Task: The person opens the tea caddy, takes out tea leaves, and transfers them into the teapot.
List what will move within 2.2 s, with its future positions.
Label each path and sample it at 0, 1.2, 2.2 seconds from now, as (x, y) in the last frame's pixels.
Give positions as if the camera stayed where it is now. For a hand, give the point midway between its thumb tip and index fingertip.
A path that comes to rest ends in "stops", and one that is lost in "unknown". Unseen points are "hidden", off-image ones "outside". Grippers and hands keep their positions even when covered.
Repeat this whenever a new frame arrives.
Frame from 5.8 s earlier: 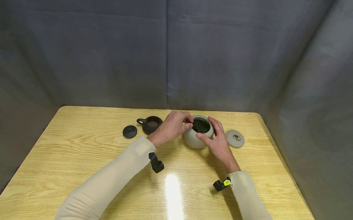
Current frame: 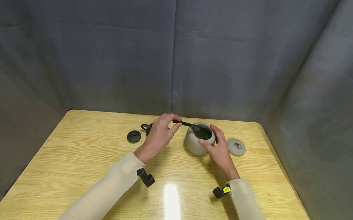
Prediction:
black-handled tea scoop: (189, 125) (197, 131) (190, 129)
left hand: (182, 122) (194, 131) (189, 126)

